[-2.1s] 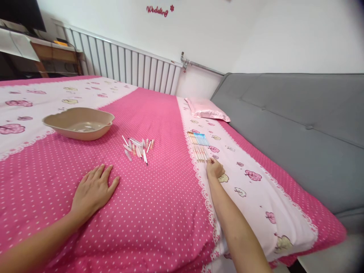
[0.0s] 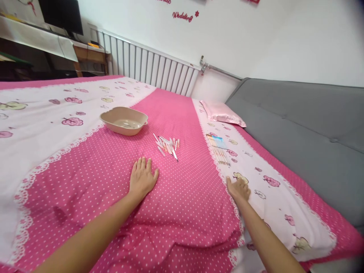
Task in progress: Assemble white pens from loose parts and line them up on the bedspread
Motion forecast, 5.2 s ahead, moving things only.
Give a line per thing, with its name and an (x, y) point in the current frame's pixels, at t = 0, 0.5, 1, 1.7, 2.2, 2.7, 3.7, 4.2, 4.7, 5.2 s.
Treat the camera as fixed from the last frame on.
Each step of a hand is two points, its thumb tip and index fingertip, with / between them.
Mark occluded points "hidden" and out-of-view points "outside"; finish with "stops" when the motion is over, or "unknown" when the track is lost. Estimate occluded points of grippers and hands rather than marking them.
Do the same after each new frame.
bunch of loose pen parts: (167, 146) (167, 146) (167, 146) (171, 146) (173, 146) (172, 145) (176, 145) stops
left hand: (157, 169)/(150, 159) (156, 170)/(149, 159) (156, 171)/(149, 159) (171, 142)/(165, 136) (173, 144)/(167, 138) (172, 146)/(167, 141) (175, 147)/(173, 139) unknown
right hand: (229, 178)/(240, 178) (196, 158)/(210, 153) (174, 143)/(177, 138) (174, 147)/(176, 140) (177, 145)/(174, 140) (175, 146)/(173, 143) (184, 145)/(182, 139) (176, 144)/(176, 138) (174, 142)/(176, 135) (177, 144)/(179, 137)

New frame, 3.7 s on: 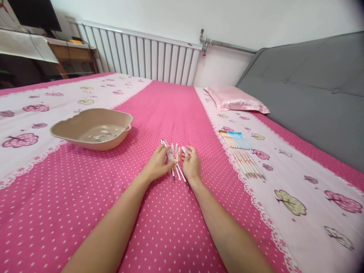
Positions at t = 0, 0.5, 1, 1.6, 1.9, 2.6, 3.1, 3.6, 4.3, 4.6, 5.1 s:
right hand: (188, 155)/(185, 146) (176, 156)/(176, 145) (172, 154)/(175, 142) (177, 156)/(179, 144) (179, 156)/(177, 145) (179, 157)/(173, 147) (177, 157)/(171, 149) (176, 157)/(168, 150) (179, 156)/(174, 150) (179, 158)/(175, 150) (182, 156)/(180, 150)

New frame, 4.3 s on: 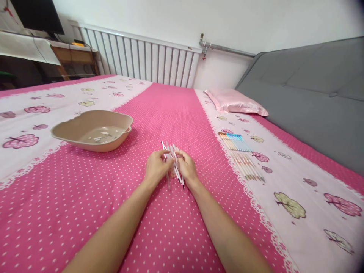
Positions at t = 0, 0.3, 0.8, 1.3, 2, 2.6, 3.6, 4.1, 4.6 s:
translucent front pen barrel: hidden hidden hidden (165, 151) (159, 150) (154, 151) hidden hidden hidden
white pen refill: hidden hidden hidden hidden (164, 149) (164, 149) (163, 149) (160, 146) (177, 144)
left hand: (174, 158)/(171, 152) (174, 160)/(172, 155) (168, 162)/(170, 155) (167, 158)/(167, 152) (161, 154)/(157, 148) (157, 155)/(160, 150) (171, 157)/(171, 158) (169, 147)/(165, 156) (174, 148)/(179, 148)
right hand: (179, 158)/(174, 152) (179, 160)/(175, 151) (182, 158)/(179, 152) (184, 153)/(183, 152) (186, 154)/(187, 153) (183, 155)/(184, 154) (183, 154)/(184, 154) (184, 154)/(184, 153) (187, 145)/(181, 147)

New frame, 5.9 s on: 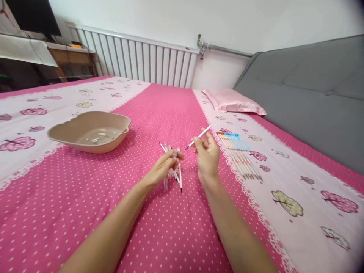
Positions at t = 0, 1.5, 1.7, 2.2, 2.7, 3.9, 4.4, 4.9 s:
translucent front pen barrel: (175, 155) (179, 157) (179, 157) (179, 157) (178, 156) (173, 152) (149, 141) (144, 141)
white pen refill: (198, 137) (190, 138) (189, 138) (186, 139) (183, 141) (174, 144) (148, 134) (143, 135)
left hand: (177, 159)/(183, 158) (184, 162)/(190, 159) (185, 161)/(190, 158) (185, 161)/(191, 158) (186, 160)/(191, 156) (181, 156)/(184, 151) (155, 142)/(157, 138) (151, 143)/(151, 139)
right hand: (196, 137)/(203, 127) (189, 141)/(197, 119) (188, 142)/(196, 120) (186, 144)/(193, 121) (184, 146)/(186, 126) (182, 145)/(183, 127) (181, 156)/(175, 149) (181, 160)/(175, 154)

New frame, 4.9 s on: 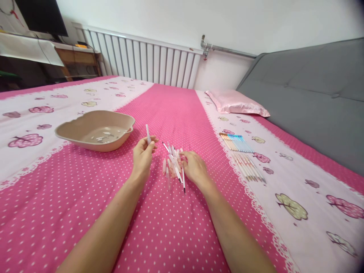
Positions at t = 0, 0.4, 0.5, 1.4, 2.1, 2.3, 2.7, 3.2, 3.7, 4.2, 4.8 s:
translucent front pen barrel: (149, 140) (151, 141) (152, 141) (161, 144) (180, 158) stops
white pen refill: (148, 134) (151, 135) (151, 135) (161, 138) (185, 152) (186, 151) (186, 151) (186, 151) hidden hidden hidden
translucent rear pen barrel: (168, 180) (168, 177) (168, 177) (186, 149) (209, 131) (206, 132) (203, 132) (201, 133) (195, 136) (192, 138) (191, 138)
left hand: (155, 142)/(155, 138) (158, 142)/(158, 139) (158, 142)/(158, 139) (168, 145)/(169, 143) (185, 161)/(189, 158) (186, 161)/(190, 157) (186, 161)/(190, 158) stops
right hand: (184, 160)/(178, 154) (167, 172)/(171, 173) (164, 179)/(170, 175) (182, 153)/(184, 145) (202, 135)/(203, 132) (199, 137)/(200, 134) (197, 138)/(198, 134) (195, 139)/(196, 134) (190, 142)/(190, 138) (188, 144)/(187, 139) (187, 144)/(186, 139)

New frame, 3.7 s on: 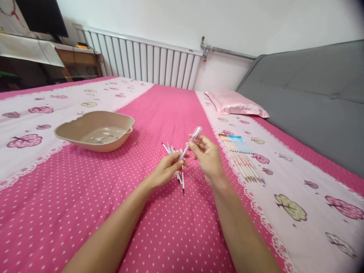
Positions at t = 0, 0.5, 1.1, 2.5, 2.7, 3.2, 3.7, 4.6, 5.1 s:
translucent rear pen barrel: (194, 136) (191, 139) (191, 139) (189, 139) stops
left hand: (186, 161)/(191, 157) (187, 161)/(192, 159) (187, 161)/(191, 160) (189, 163)/(194, 162) (189, 164)/(194, 163) stops
right hand: (190, 142)/(190, 138) (187, 145)/(186, 139) (187, 145)/(185, 139) (184, 148)/(186, 141) (184, 148)/(184, 142) (184, 149)/(183, 144) (182, 151)/(187, 145) (184, 149)/(185, 140) (182, 151)/(186, 142)

